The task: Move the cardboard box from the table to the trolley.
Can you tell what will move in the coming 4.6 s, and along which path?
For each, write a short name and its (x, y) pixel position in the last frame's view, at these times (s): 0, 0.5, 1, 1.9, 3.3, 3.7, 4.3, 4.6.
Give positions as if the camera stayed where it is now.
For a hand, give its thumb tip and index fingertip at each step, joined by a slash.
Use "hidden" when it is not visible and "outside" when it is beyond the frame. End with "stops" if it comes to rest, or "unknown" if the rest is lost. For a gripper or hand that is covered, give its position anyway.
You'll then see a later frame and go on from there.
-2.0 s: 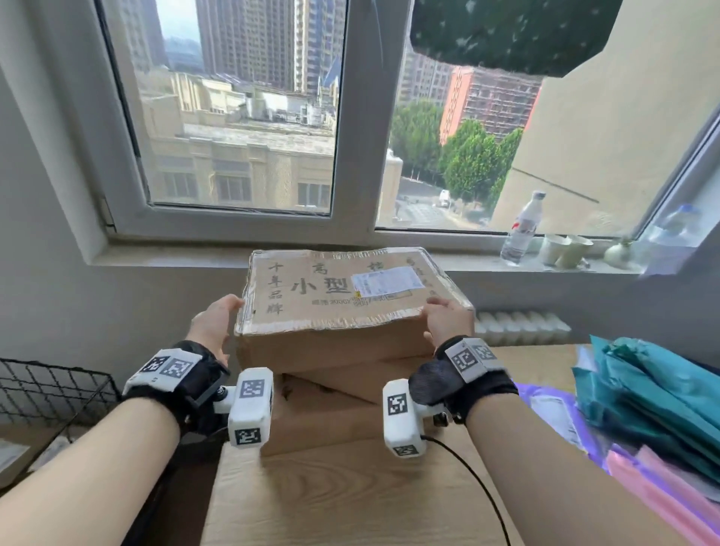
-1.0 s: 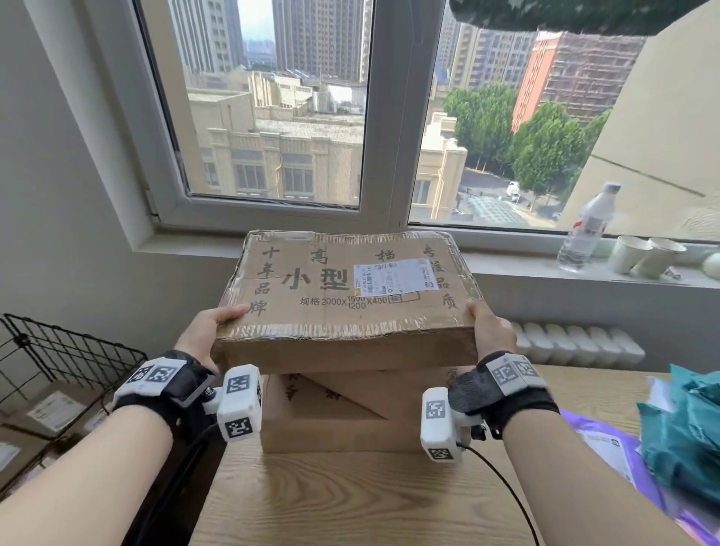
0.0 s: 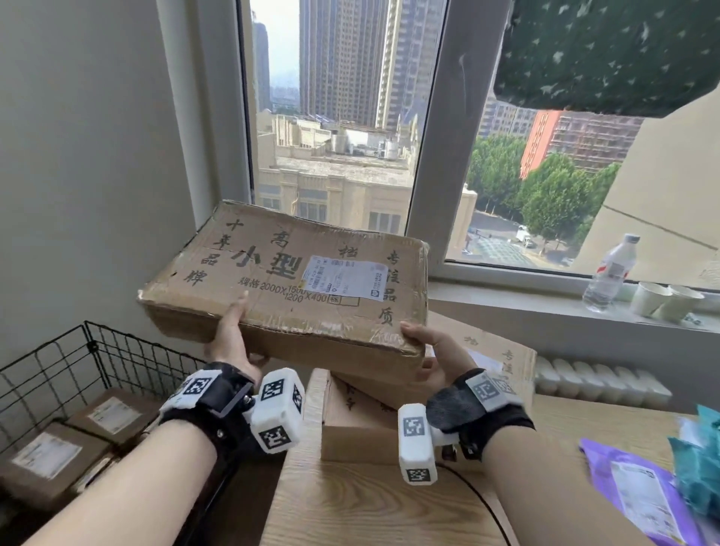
cardboard box with taped edges: (295, 284) (171, 293) outside outside outside outside outside outside
left hand: (251, 287)/(250, 310) (151, 341)/(135, 342) outside outside outside outside outside outside
right hand: (395, 333)/(398, 341) (305, 316)/(336, 299) (57, 335)/(71, 306) outside outside unknown

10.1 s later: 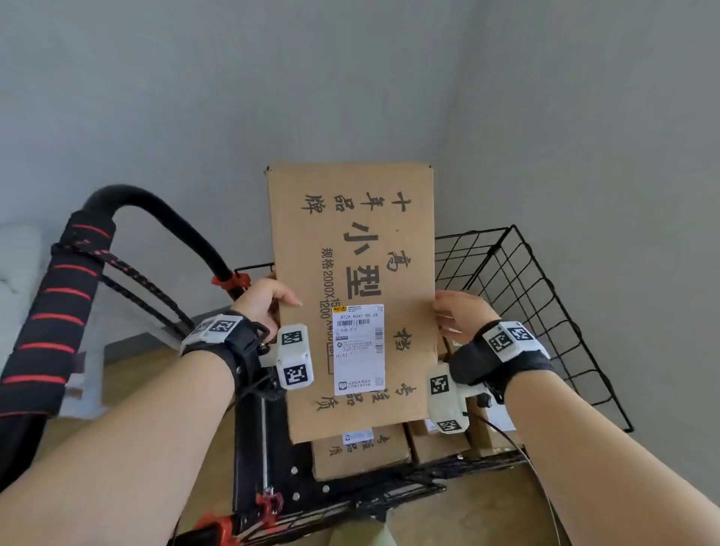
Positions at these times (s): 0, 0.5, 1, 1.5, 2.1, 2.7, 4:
cardboard box printed 小型: (354, 295) (337, 331) (340, 366) (343, 381) (343, 375) (349, 418) (349, 418)
left hand: (292, 309)/(299, 299) (284, 360)/(284, 326) (298, 387)/(291, 372) (315, 382)/(318, 385) (313, 364)/(285, 359) (381, 335)/(390, 327) outside
right hand: (435, 307)/(423, 296) (404, 353)/(398, 337) (391, 380)/(388, 371) (385, 374)/(388, 366) (391, 364)/(392, 367) (424, 373)/(426, 361) unknown

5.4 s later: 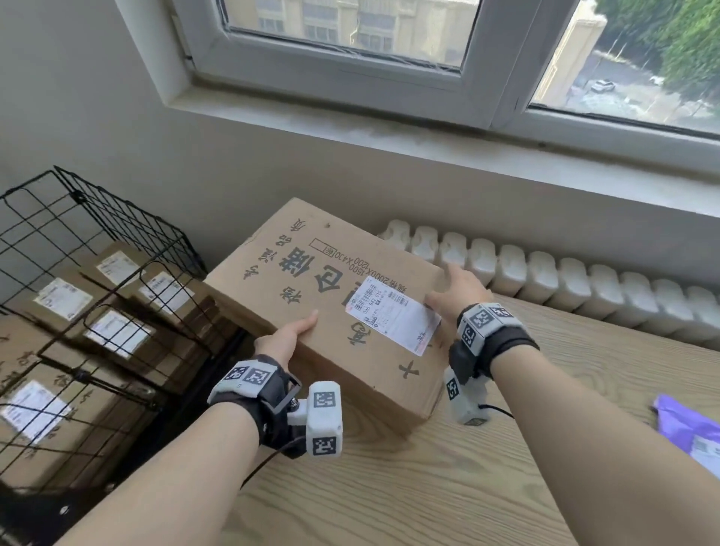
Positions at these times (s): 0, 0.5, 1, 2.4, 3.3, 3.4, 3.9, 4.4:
cardboard box printed 仓储: (335, 304) (308, 328) (223, 300) outside (17, 405) (24, 406) (34, 406) (67, 376)
left hand: (316, 312)/(284, 331) (273, 318)/(268, 325) (152, 295)/(157, 298) outside outside outside outside outside
right hand: (431, 296)/(442, 274) (375, 345)/(378, 314) (298, 335)/(295, 284) outside (17, 338)/(19, 339) (23, 339)/(25, 341) (29, 333)/(38, 331) outside

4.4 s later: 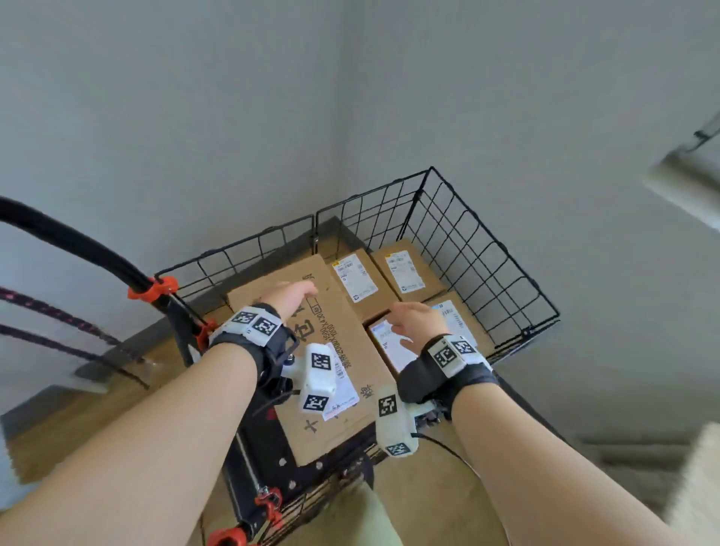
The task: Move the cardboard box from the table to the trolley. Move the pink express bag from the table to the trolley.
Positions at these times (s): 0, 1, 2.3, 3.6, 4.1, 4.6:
left hand: (319, 288)/(314, 294) outside outside outside unknown
right hand: (394, 317)/(385, 312) outside unknown

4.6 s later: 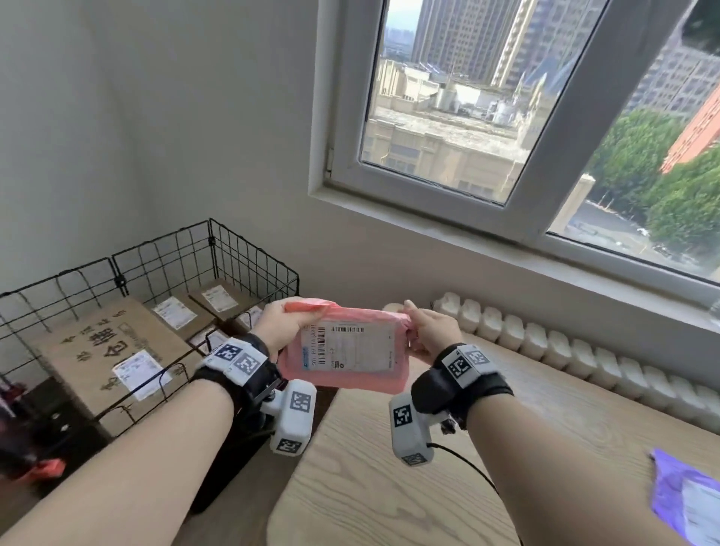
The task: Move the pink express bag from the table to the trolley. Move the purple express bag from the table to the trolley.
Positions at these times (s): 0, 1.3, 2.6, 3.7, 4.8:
pink express bag: (343, 347) (158, 209) (170, 297) (177, 306) (177, 306)
left hand: (327, 312)/(328, 308) (129, 197)/(98, 192) (161, 297)/(163, 297) (169, 261)/(174, 264) (313, 300)/(320, 294)
right hand: (402, 305)/(397, 320) (201, 218)/(201, 220) (187, 306)/(188, 302) (209, 266)/(201, 261) (352, 343)/(342, 327)

